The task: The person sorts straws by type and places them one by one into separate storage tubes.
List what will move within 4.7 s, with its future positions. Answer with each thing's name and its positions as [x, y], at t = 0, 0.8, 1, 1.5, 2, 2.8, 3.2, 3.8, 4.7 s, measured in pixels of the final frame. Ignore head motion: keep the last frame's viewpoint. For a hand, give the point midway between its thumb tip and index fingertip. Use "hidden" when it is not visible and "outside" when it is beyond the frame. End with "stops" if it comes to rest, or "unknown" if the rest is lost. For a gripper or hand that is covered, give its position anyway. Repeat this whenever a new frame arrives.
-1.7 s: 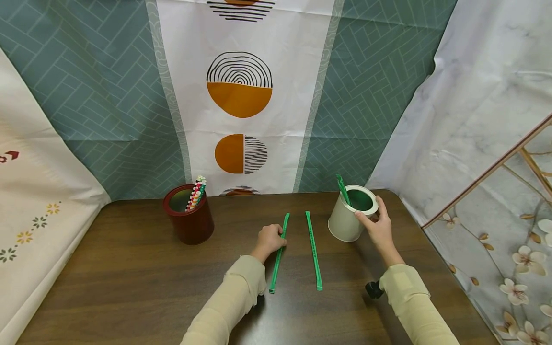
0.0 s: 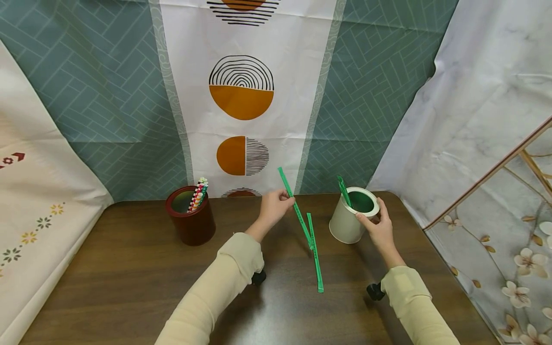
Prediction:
green wrapped straw: [296, 208] [310, 181] [313, 174] [326, 174] [336, 185] [346, 196] [348, 198] hidden hidden
left hand: [291, 200] [305, 175] [308, 169] [319, 169] [331, 181] [342, 194] [337, 205] [320, 227] [318, 247]

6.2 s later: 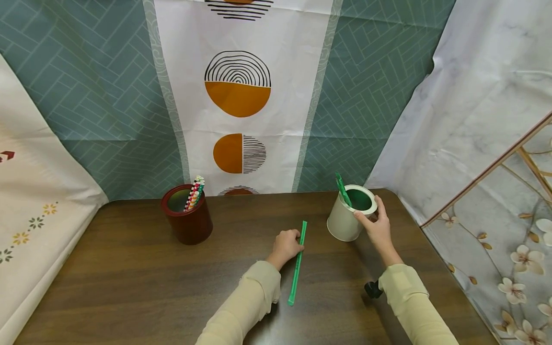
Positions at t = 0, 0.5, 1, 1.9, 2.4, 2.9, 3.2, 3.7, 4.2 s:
green wrapped straw: [298, 262] [297, 262] [298, 251] [313, 208] [320, 183] [327, 176] [333, 184] [340, 191] [344, 195]
left hand: [300, 243] [299, 242] [300, 231] [310, 193] [311, 172] [316, 166] [321, 172] [331, 184] unknown

